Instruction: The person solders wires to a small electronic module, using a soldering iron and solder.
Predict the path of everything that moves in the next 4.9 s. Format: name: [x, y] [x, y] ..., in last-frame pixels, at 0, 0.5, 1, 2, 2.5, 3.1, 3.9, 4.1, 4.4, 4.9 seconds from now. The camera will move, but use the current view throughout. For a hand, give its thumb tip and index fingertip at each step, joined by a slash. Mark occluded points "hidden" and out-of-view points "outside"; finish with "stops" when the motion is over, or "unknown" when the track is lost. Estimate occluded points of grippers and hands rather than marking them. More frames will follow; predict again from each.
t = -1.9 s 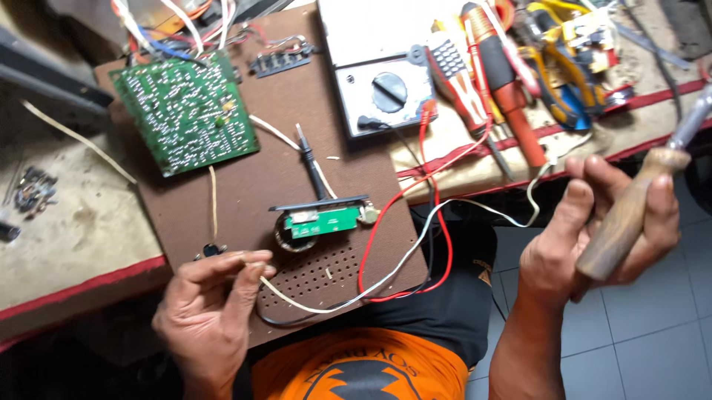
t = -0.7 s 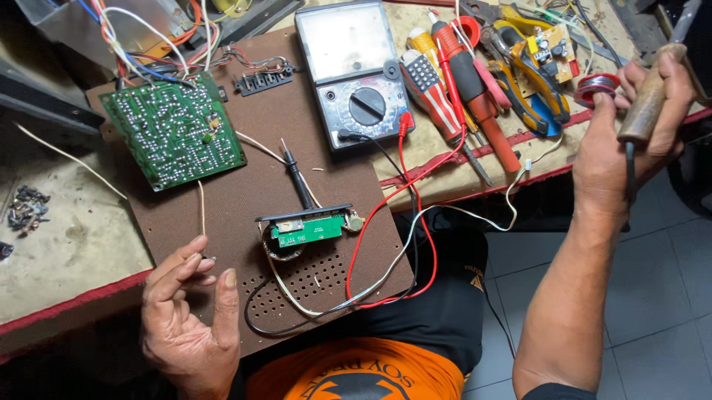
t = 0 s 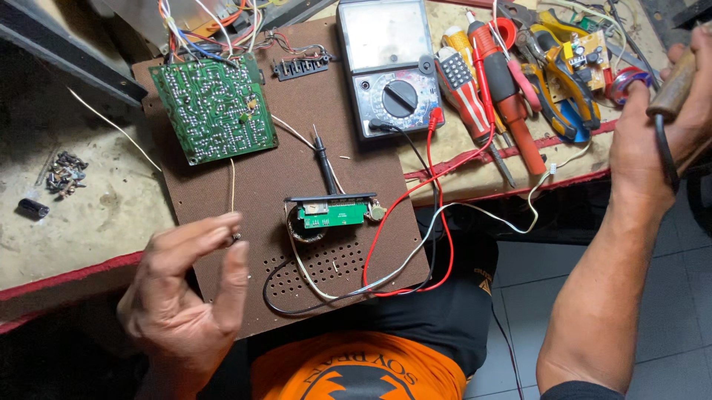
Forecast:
soldering iron with wooden handle: [684, 72] outside [668, 244] [688, 299] [617, 269] [478, 345] [391, 349] [389, 335] [409, 304] [418, 305]
red and blue solder spool: hidden hidden hidden hidden [492, 207] [378, 357] [337, 369] [319, 355] [289, 333] [232, 288]
left hand: [240, 243]/[222, 238] [527, 54]/[533, 43] [506, 34]/[513, 17] outside [472, 215]/[495, 163] [353, 371]/[385, 324] [374, 377]/[371, 379] [355, 355]/[356, 351] [334, 346]/[333, 342] [266, 271]/[266, 268]
right hand: [644, 88]/[698, 32] [684, 110]/outside [607, 230]/[669, 246] [643, 307]/[681, 316] [508, 280]/[621, 304] [444, 370]/[484, 388] outside/[394, 392] [383, 382]/[393, 370] [419, 344]/[390, 310] [408, 348]/[427, 328]

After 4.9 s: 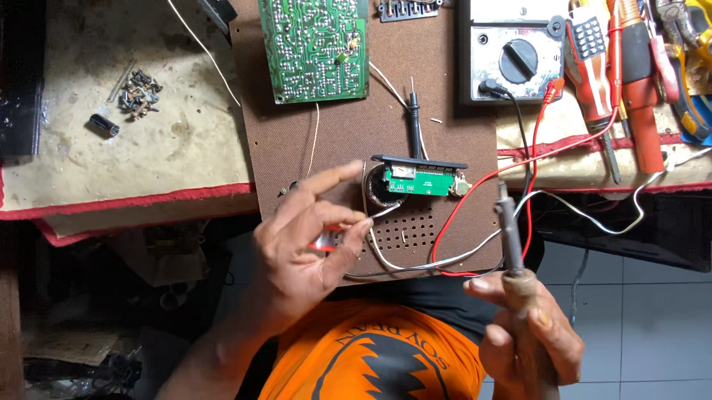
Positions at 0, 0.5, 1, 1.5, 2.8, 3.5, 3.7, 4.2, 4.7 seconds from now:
soldering iron with wooden handle: [520, 291] [473, 287] [454, 279] [455, 276] [441, 273] [441, 272] [441, 272] [457, 278] [446, 277]
red and blue solder spool: [327, 239] [338, 237] [343, 236] [341, 233] [344, 234] [345, 234] [345, 234] [342, 233] [340, 230]
left hand: [367, 227]/[363, 224] [370, 216]/[367, 219] [373, 217]/[370, 219] [370, 215]/[367, 217] [373, 215]/[370, 216] [375, 214]/[371, 215] [375, 213]/[372, 216] [372, 214]/[369, 216] [369, 211]/[366, 215]
right hand: [496, 333]/[536, 317] [473, 325]/[490, 301] [456, 311]/[468, 285] [457, 308]/[470, 284] [438, 302]/[450, 282] [440, 301]/[449, 281] [440, 302]/[449, 280] [453, 310]/[465, 286] [445, 308]/[456, 286]

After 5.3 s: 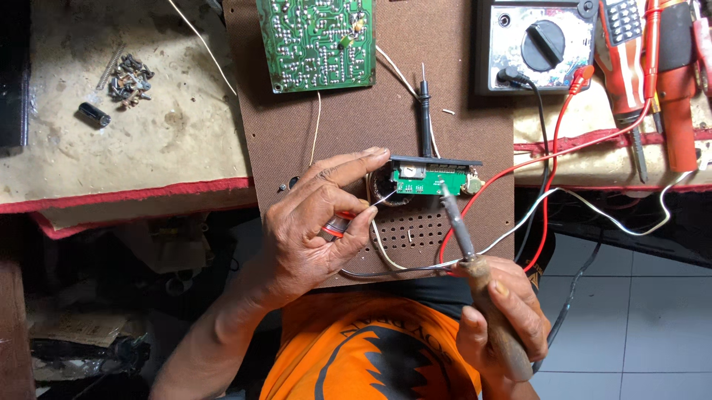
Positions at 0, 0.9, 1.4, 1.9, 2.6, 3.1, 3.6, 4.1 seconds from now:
soldering iron with wooden handle: [477, 278] [498, 174] [477, 135] [499, 248] [464, 277] [459, 275] [456, 274] [454, 272]
small green circuit module with black faceplate: [432, 179] [433, 175] [408, 159] stops
red and blue solder spool: [337, 226] [329, 219] [327, 245] [342, 253] [347, 251] [346, 246] [340, 243] [340, 241]
left hand: [373, 209]/[368, 213] [370, 210]/[358, 211] [364, 233]/[361, 235] [374, 232]/[373, 235] [379, 228]/[376, 234] [376, 226]/[372, 232] [374, 222]/[368, 229] [374, 222]/[368, 226]
right hand: [475, 311]/[500, 290] [460, 193]/[487, 185] [442, 166]/[469, 146] [490, 284]/[512, 247] [465, 304]/[480, 279] [459, 300]/[476, 280] [456, 299]/[473, 278] [452, 295]/[467, 277]

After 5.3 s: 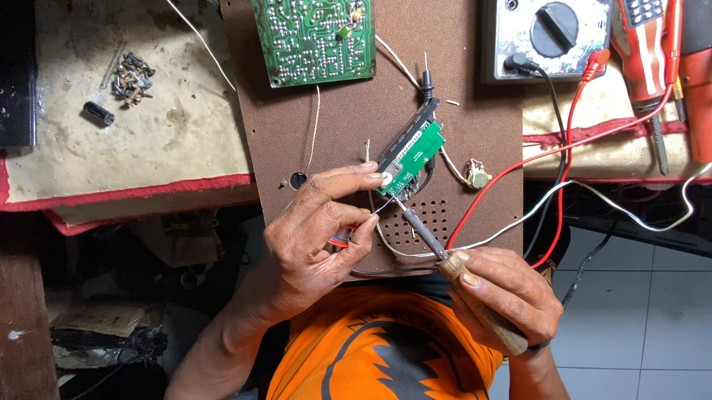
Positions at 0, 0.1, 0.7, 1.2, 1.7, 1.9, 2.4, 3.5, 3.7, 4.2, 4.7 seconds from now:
soldering iron with wooden handle: [455, 269] [455, 269] [457, 269] [458, 269] [459, 270] [459, 270] [460, 270] [455, 268] [463, 269] [457, 268] [486, 281]
right hand: [447, 284]/[463, 279] [447, 284]/[463, 279] [451, 287]/[467, 277] [455, 292]/[472, 274] [456, 293]/[473, 272] [457, 293]/[473, 272] [456, 294]/[474, 277] [450, 285]/[464, 276] [457, 289]/[473, 279] [451, 283]/[466, 277] [475, 304]/[499, 293]

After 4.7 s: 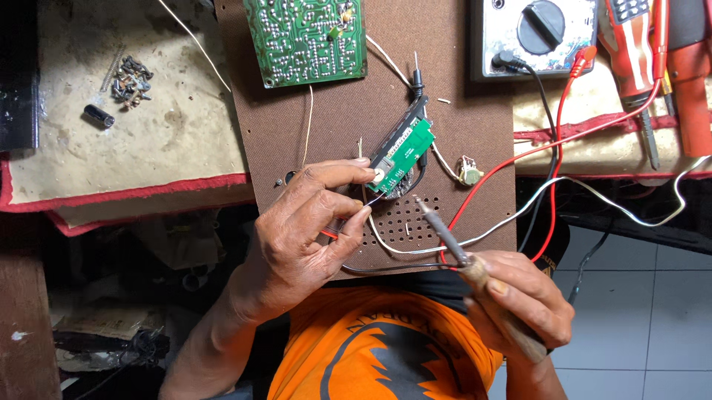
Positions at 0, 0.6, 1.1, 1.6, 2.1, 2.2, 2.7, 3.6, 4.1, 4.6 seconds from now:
soldering iron with wooden handle: [478, 277] [562, 286] [548, 294] [662, 76] [655, 130] [645, 145] [536, 167] [511, 194] [490, 214] [500, 211]
red and blue solder spool: [329, 233] [343, 272] [456, 281] [593, 93] [578, 104] stops
long white wire with connector: [534, 198] [534, 198] [534, 198] [534, 198] [534, 198] [534, 198] [473, 246] [455, 269] [446, 274] [460, 278]
left hand: [365, 208]/[360, 216] [384, 264]/[383, 256] [438, 285]/[442, 252] [359, 225]/[333, 206] [334, 185]/[334, 168] [342, 174]/[338, 155] [362, 163]/[349, 145] [337, 233]/[327, 225] [373, 249]/[349, 223] [392, 261]/[381, 246]
right hand: [468, 300]/[491, 288] [485, 305]/[561, 322] [459, 298]/[551, 340] [582, 107]/[632, 93] [566, 150]/[632, 152] [552, 167]/[622, 176] [483, 191]/[516, 194] [456, 221]/[495, 226] [444, 240]/[481, 245] [451, 243]/[494, 248]

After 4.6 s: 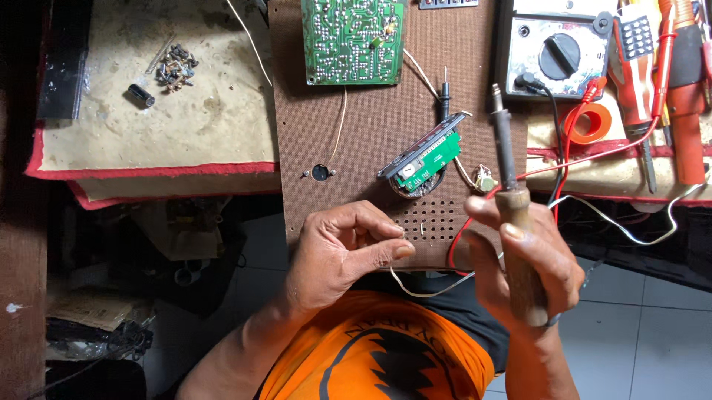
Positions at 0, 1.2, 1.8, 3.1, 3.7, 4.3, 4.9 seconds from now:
soldering iron with wooden handle: [514, 209] [466, 207] [489, 130] [477, 144] [486, 154] [488, 186] [507, 178]
small green circuit module with black faceplate: [426, 154] [426, 154] [426, 154] [430, 149] [432, 150] [442, 168] [448, 168]
long white wire with connector: [465, 278] [543, 212] [487, 267] [469, 266] [469, 269] [466, 279] [471, 277]
left hand: [407, 253]/[397, 237] [426, 264]/[424, 253] [400, 234]/[396, 236] [387, 194]/[387, 196] [400, 216]/[397, 211] [396, 222]/[396, 216] [397, 211]/[396, 208]
right hand: [465, 238]/[508, 240] [449, 249]/[466, 241] [458, 176]/[470, 166] [442, 187]/[464, 165] [458, 182]/[479, 177] [461, 213]/[477, 208] [460, 211]/[499, 197]

